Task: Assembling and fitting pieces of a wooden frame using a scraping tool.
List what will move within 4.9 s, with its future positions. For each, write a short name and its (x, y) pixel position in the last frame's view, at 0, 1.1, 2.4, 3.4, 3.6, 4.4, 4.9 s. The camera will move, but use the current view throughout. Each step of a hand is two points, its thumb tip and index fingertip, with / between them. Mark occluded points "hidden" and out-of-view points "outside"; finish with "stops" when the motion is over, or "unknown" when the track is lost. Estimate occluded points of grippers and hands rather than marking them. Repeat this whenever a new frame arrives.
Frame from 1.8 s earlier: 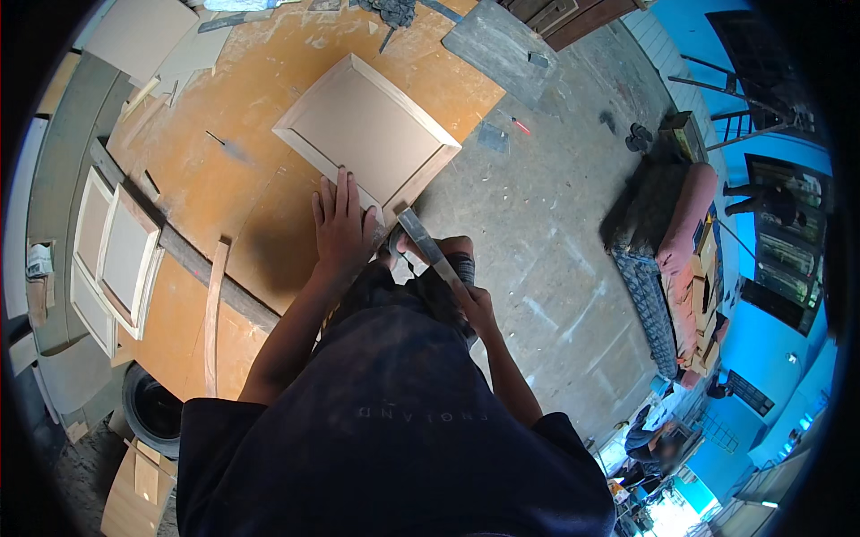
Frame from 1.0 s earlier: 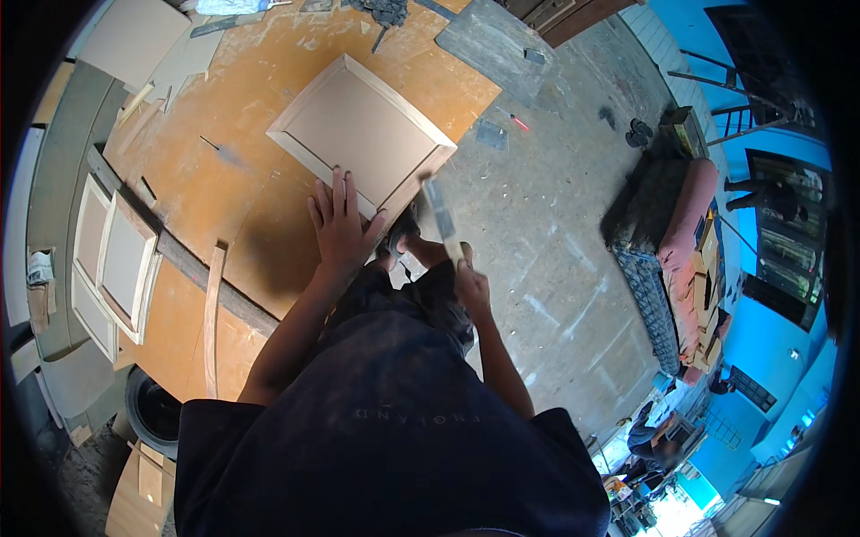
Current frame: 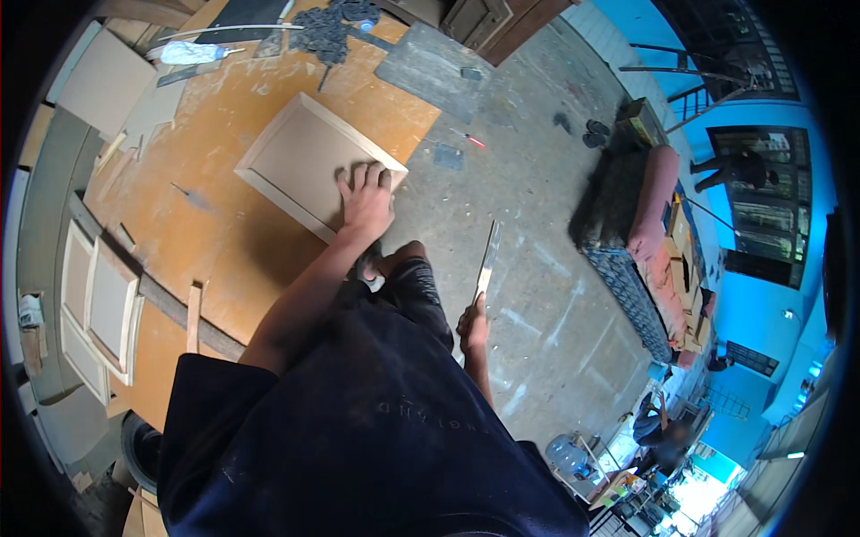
light wooden frame with beige panel: (320, 168) (329, 174) (340, 180) (341, 179) (342, 177) (339, 175) (333, 170)
long wooden scraping stick with gray abrasive tip: (482, 282) (440, 244) (385, 209) (412, 280) (401, 223) (408, 185) (413, 198)
left hand: (390, 200)/(386, 173) (361, 225)/(356, 204) (315, 216)/(307, 187) stops
right hand: (484, 293)/(474, 317) (447, 259)/(446, 286) (402, 233)/(408, 261) (417, 288)/(421, 313) (414, 243)/(417, 272) (417, 203)/(418, 232) (428, 212)/(431, 241)

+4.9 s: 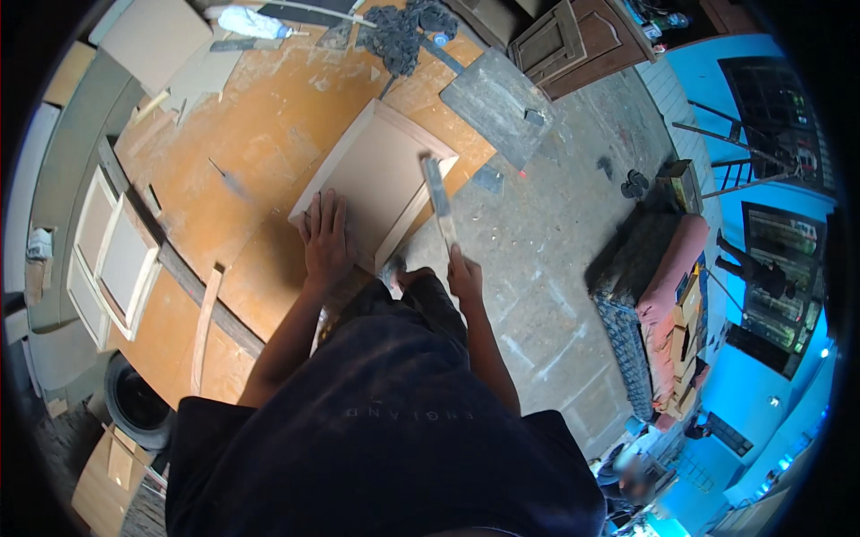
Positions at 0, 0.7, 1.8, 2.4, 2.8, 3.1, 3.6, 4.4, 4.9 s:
light wooden frame with beige panel: (375, 181) (373, 173) (400, 191) (384, 182) (389, 181) stops
long wooden scraping stick with gray abrasive tip: (446, 224) (499, 197) (458, 196) (456, 198) (497, 199) (469, 199) (454, 238) (466, 197) (459, 195)
left hand: (346, 229)/(341, 198) (387, 217)/(381, 190) (353, 259)/(347, 226) (348, 230)/(329, 205) (346, 228)/(322, 205) (363, 220)/(340, 194) (359, 219)/(332, 191) (364, 226)/(336, 196) (364, 225)/(335, 196)
right hand: (458, 241)/(454, 269) (497, 217)/(480, 231) (451, 210)/(450, 206) (456, 210)/(445, 208) (501, 200)/(495, 194) (464, 190)/(463, 195) (432, 238)/(435, 217) (458, 197)/(446, 179) (454, 200)/(443, 180)

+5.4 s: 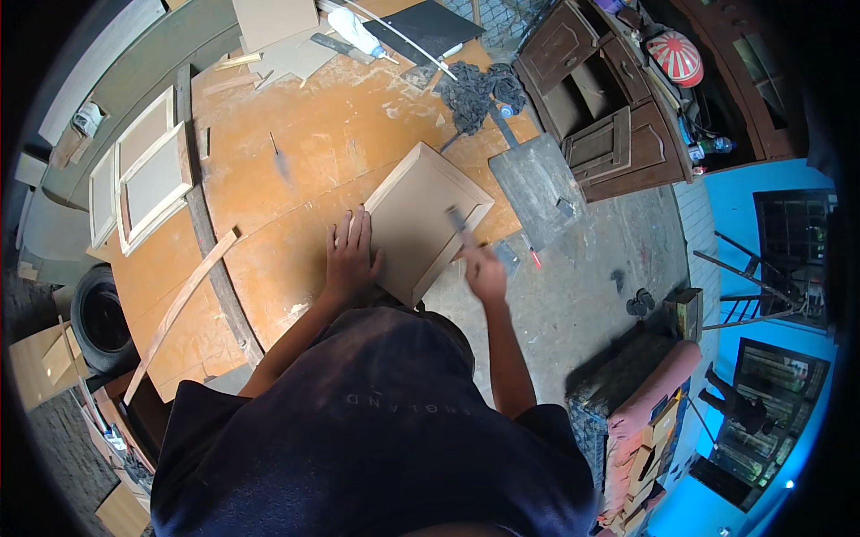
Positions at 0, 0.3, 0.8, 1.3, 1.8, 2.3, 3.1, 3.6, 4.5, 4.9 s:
long wooden scraping stick with gray abrasive tip: (474, 255) (451, 297) (475, 258) (464, 294) (467, 299) (460, 290) (434, 297) (410, 310) (414, 294) (402, 317)
left hand: (377, 249)/(364, 212) (378, 250)/(365, 213) (378, 243)/(367, 207) (374, 225)/(370, 195) (416, 276)/(430, 255) (385, 283)/(399, 262) (379, 295)/(392, 277) (379, 291)/(391, 279) (380, 286)/(387, 276) (389, 286)/(395, 272)
right hand: (465, 254)/(463, 232) (441, 291)/(437, 268) (460, 256)/(462, 235) (452, 286)/(459, 266) (467, 281)/(480, 264) (453, 277)/(464, 258) (428, 290)/(436, 269) (407, 295)/(417, 275) (418, 275)/(429, 254) (403, 300)/(414, 279)

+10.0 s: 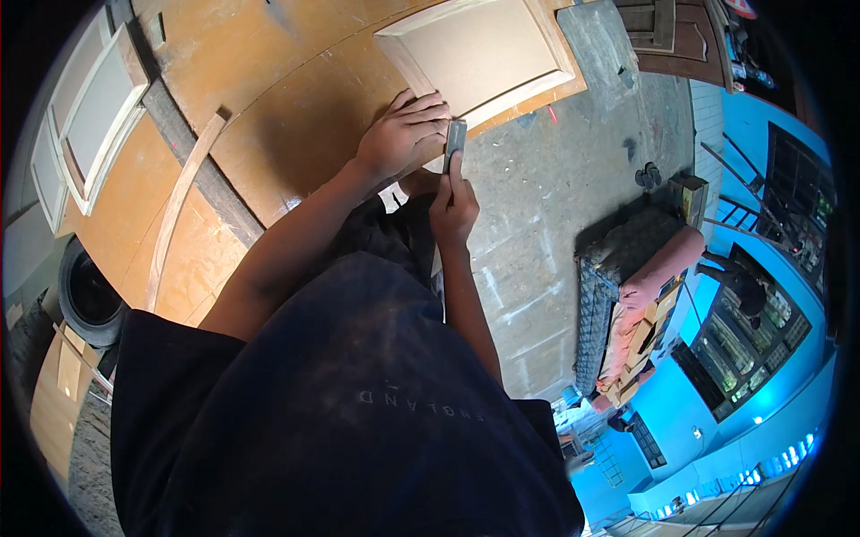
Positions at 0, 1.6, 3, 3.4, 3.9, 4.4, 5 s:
long wooden scraping stick with gray abrasive tip: (446, 192) (455, 179) (467, 147) (471, 144) (468, 209) (468, 181) (477, 129)
left hand: (441, 142)/(446, 126) (440, 140)/(446, 124) (437, 136)/(441, 121) (436, 134)/(441, 120) (464, 138)/(474, 110) (443, 144)/(460, 122) (440, 142)/(463, 126)
right hand: (448, 174)/(456, 150) (460, 157)/(468, 135) (470, 126)/(480, 106) (476, 119)/(485, 101) (474, 198)/(493, 179) (468, 186)/(484, 164) (475, 128)/(488, 107)

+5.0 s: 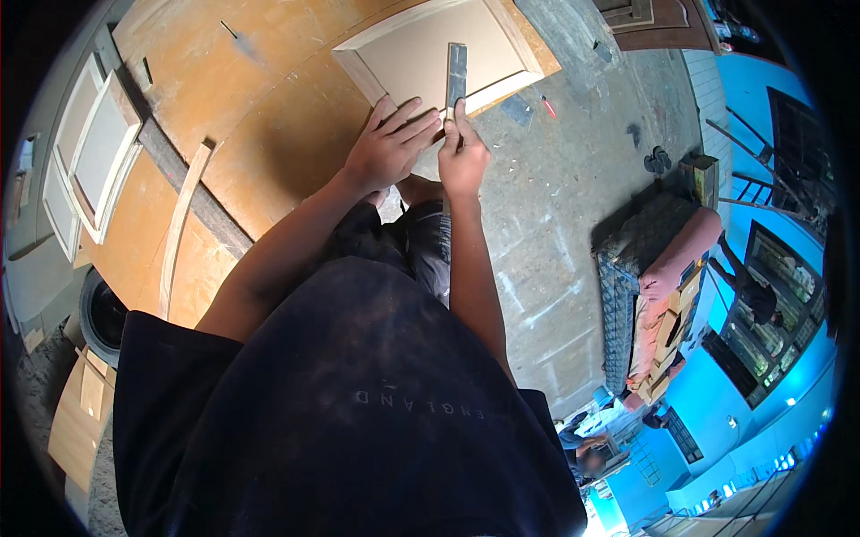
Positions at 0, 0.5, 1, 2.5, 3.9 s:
long wooden scraping stick with gray abrasive tip: (451, 126) (447, 157) (447, 179) (479, 143) (496, 112)
left hand: (417, 145)/(437, 126) (417, 146)/(436, 129) (415, 146)/(435, 128) (445, 137)/(463, 114) (443, 140)/(469, 115)
right hand: (450, 126)/(460, 103) (447, 158)/(457, 135) (445, 178)/(457, 154) (477, 146)/(485, 131) (495, 114)/(505, 98)

